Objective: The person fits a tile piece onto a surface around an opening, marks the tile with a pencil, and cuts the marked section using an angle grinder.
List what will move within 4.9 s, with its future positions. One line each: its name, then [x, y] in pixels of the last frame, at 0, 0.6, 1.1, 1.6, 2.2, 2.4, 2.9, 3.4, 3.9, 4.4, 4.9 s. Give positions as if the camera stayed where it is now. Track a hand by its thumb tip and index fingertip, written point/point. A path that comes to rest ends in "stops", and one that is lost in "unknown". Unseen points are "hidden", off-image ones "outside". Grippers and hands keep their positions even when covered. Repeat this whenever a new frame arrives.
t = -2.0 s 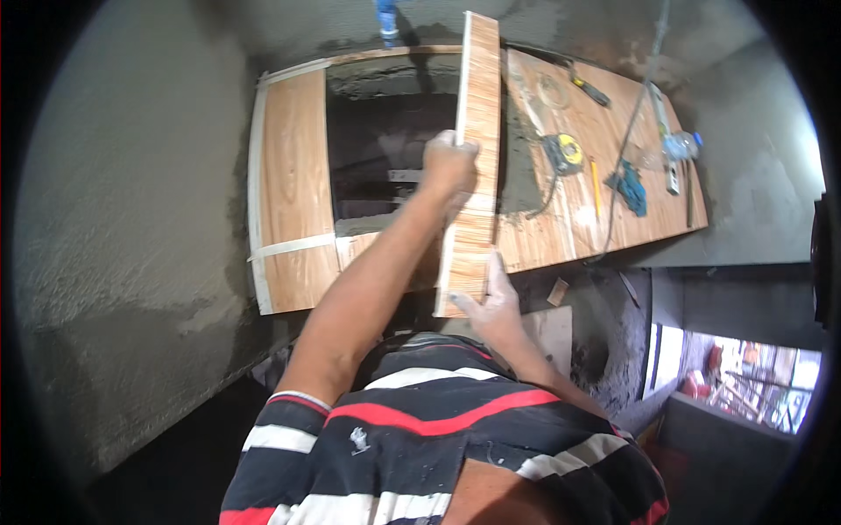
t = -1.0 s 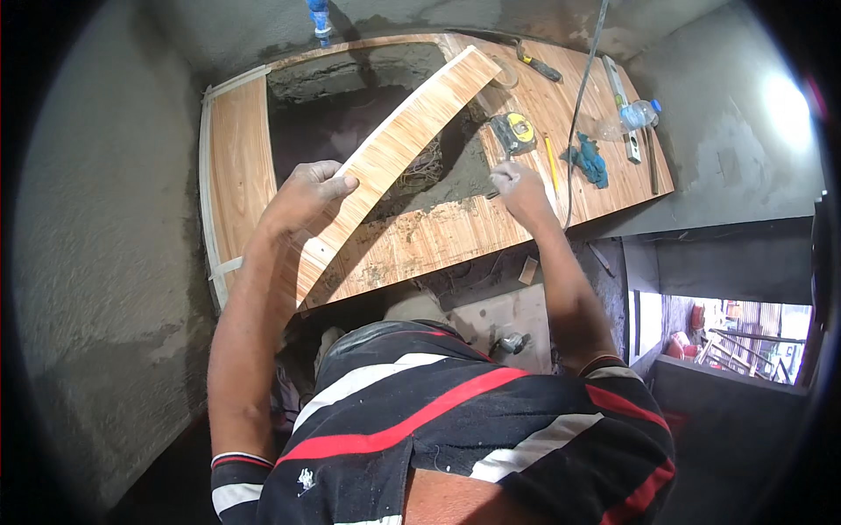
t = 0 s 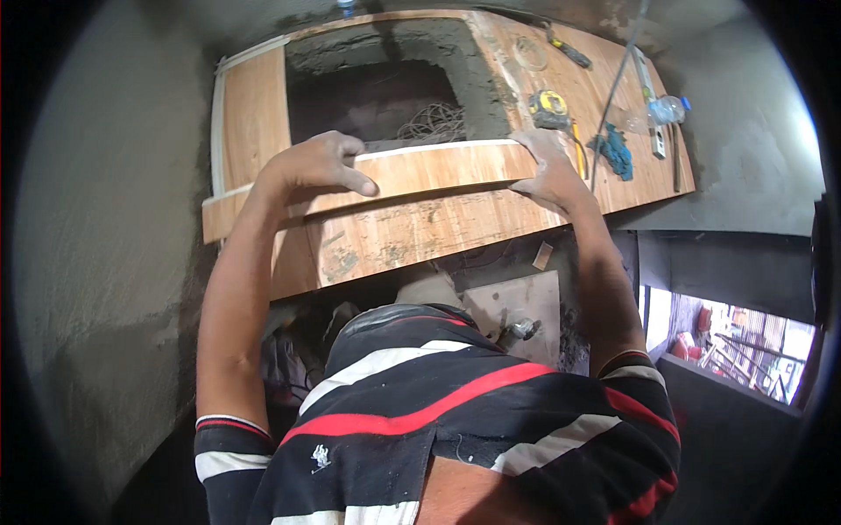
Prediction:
long wood-grain tile strip: [384, 173] [376, 178] [385, 181] [483, 156] [586, 207] [563, 192] [523, 169] [433, 162] [436, 198] [409, 233] [400, 233]
left hand: [370, 193]/[362, 172] [366, 209]/[363, 154] [367, 211]/[367, 156] [433, 133]/[462, 33] [324, 319]/[328, 313] [327, 292]/[332, 288] [320, 287]/[332, 287] [375, 290]/[305, 235] [295, 296]/[282, 243] [267, 276]/[275, 230] [276, 282]/[285, 233]
right hand: [517, 182]/[517, 136] [517, 184]/[512, 133] [520, 185]/[519, 134] [483, 198]/[485, 190] [571, 233]/[556, 210] [566, 209]/[546, 196] [480, 213]/[486, 190] [389, 228]/[384, 198] [539, 182]/[510, 167] [489, 226]/[470, 230] [478, 221]/[463, 242]

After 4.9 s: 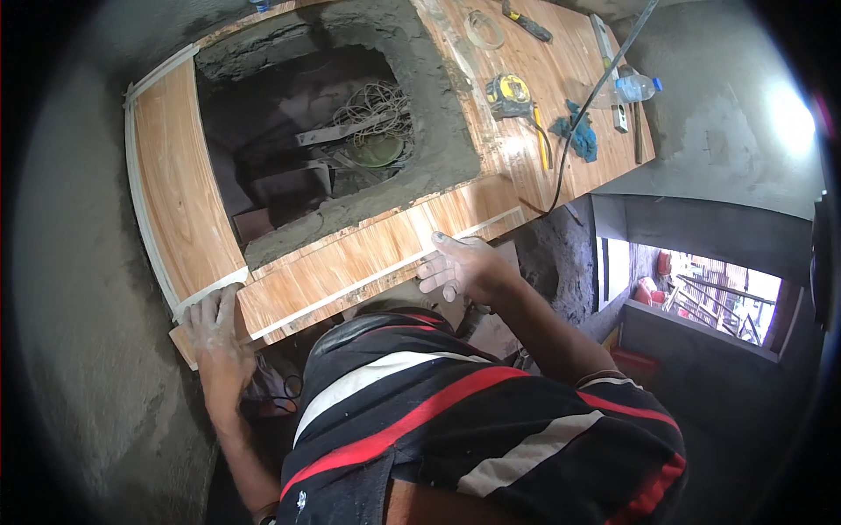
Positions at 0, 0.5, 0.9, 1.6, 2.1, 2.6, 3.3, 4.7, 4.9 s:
long wood-grain tile strip: [355, 262] [348, 261] [353, 257] [335, 263] [329, 265] [338, 261] [374, 243] [339, 262] [342, 261]
left hand: [238, 340]/[233, 287] [227, 343]/[226, 285] [223, 346]/[226, 287] [224, 334]/[219, 282] [223, 325]/[221, 275] [217, 341]/[195, 291] [199, 349]/[186, 298] [207, 349]/[190, 302] [209, 347]/[192, 301]
right hand: [437, 234]/[423, 255] [442, 232]/[429, 265] [499, 221]/[501, 177] [496, 216]/[493, 175] [505, 212]/[506, 170] [510, 215]/[508, 167] [505, 213]/[504, 169] [508, 217]/[503, 172] [511, 217]/[506, 171]

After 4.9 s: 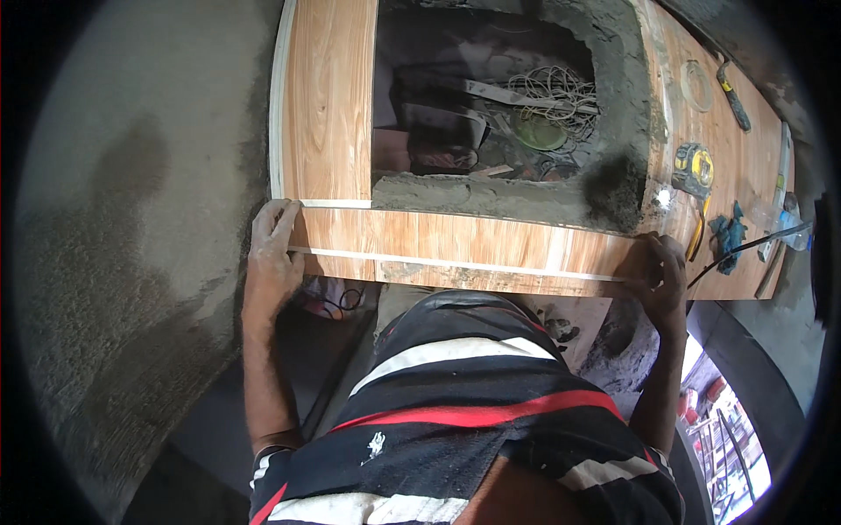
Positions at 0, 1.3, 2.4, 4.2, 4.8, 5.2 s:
long wood-grain tile strip: [465, 241] [506, 244] [472, 242] [486, 231] [451, 233] [439, 230]
yellow pencil: [695, 232] [695, 232] [695, 232] [695, 232] [735, 206] [780, 396]
left hand: [293, 249]/[296, 202] [283, 252]/[289, 202] [289, 253]/[297, 203] [351, 231]/[319, 216] [359, 236]/[316, 221] [363, 234]/[318, 219]
right hand: [632, 284]/[654, 240] [625, 282]/[651, 239] [636, 276]/[653, 235] [727, 247]/[736, 249] [760, 214]/[763, 210] unknown

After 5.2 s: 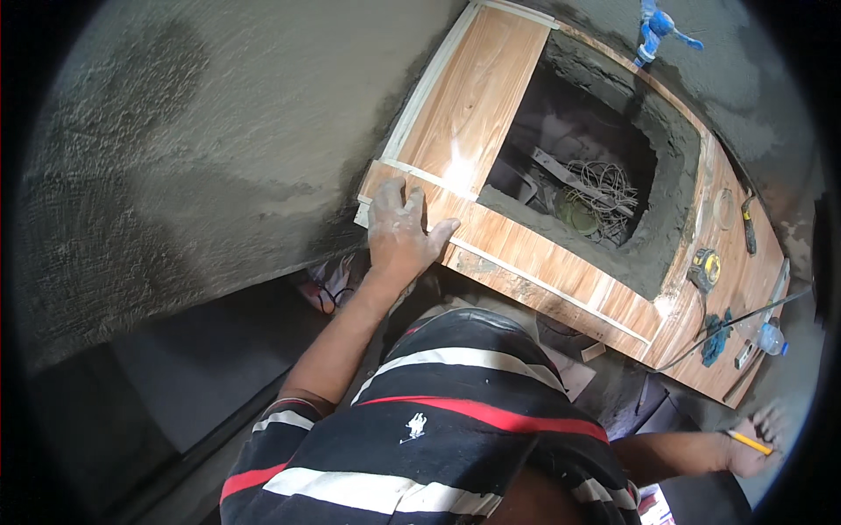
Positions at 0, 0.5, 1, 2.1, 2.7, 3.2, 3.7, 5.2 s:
long wood-grain tile strip: [518, 247] [497, 235] [488, 241] [513, 245] [524, 250] [522, 253] [542, 268] [666, 230]
yellow pencil: [750, 442] [446, 138] [420, 148] [591, 181] [585, 276] [584, 270] [610, 298] [745, 277]
left hand: [450, 225]/[418, 193] [457, 224]/[422, 189] [455, 225]/[421, 186] [448, 223]/[417, 190] [483, 264]/[497, 220] [487, 265]/[498, 228] [503, 273]/[523, 220] [615, 298]/[634, 179]
right hand: [779, 402]/[777, 395] [434, 152]/[436, 148] [413, 154]/[415, 154] [571, 196]/[566, 198] [570, 316]/[591, 270] [578, 306]/[598, 267] [608, 333]/[631, 285] [736, 230]/[724, 211]

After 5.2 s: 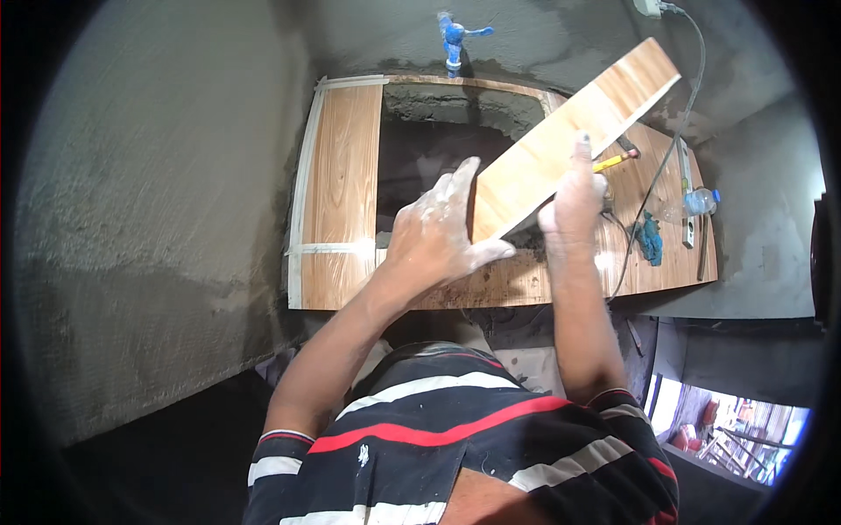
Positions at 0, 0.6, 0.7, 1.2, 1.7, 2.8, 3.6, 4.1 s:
long wood-grain tile strip: [520, 177] [503, 162] [508, 160] [465, 125] [442, 104] stops
yellow pencil: [608, 163] [573, 154] [576, 152] [514, 150] [486, 136] stops
left hand: [509, 248]/[469, 157] [489, 211]/[458, 151] [483, 216]/[462, 146] [427, 144]/[432, 107] [400, 115]/[403, 90] [396, 121]/[387, 95] [390, 124]/[386, 96] [391, 123]/[373, 91]
right hand: [581, 139]/[567, 135] [557, 131]/[533, 128] [563, 128]/[540, 127] [530, 120]/[512, 123] [500, 112]/[484, 115] [496, 109]/[485, 116] [489, 105]/[472, 115] [488, 106]/[483, 115]

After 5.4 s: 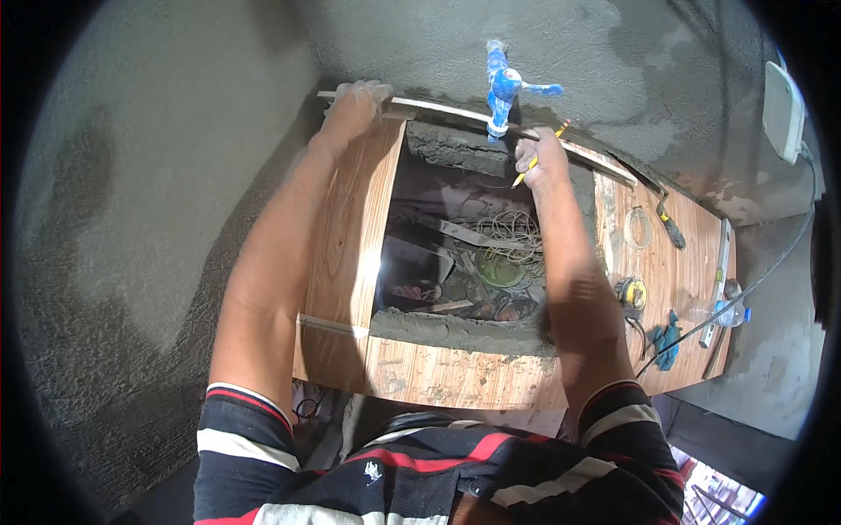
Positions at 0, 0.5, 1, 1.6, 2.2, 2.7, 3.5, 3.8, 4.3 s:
long wood-grain tile strip: [476, 121] [477, 124] [466, 198] [523, 270] [594, 261] [636, 343] [534, 292] [509, 256] [512, 196]
yellow pencil: [540, 155] [547, 157] [546, 241] [612, 331] [805, 339] [674, 375] [545, 241] [508, 226] [506, 189]
left hand: [377, 102]/[386, 91] [380, 110]/[389, 106] [357, 199]/[370, 175] [328, 288]/[333, 228] [486, 364]/[451, 265] [509, 374]/[514, 324] [531, 237]/[528, 240] [495, 185]/[503, 213] [462, 132]/[477, 150]
right hand: [533, 122]/[526, 129] [542, 129]/[535, 132] [559, 207]/[547, 207] [621, 289]/[585, 278] unknown

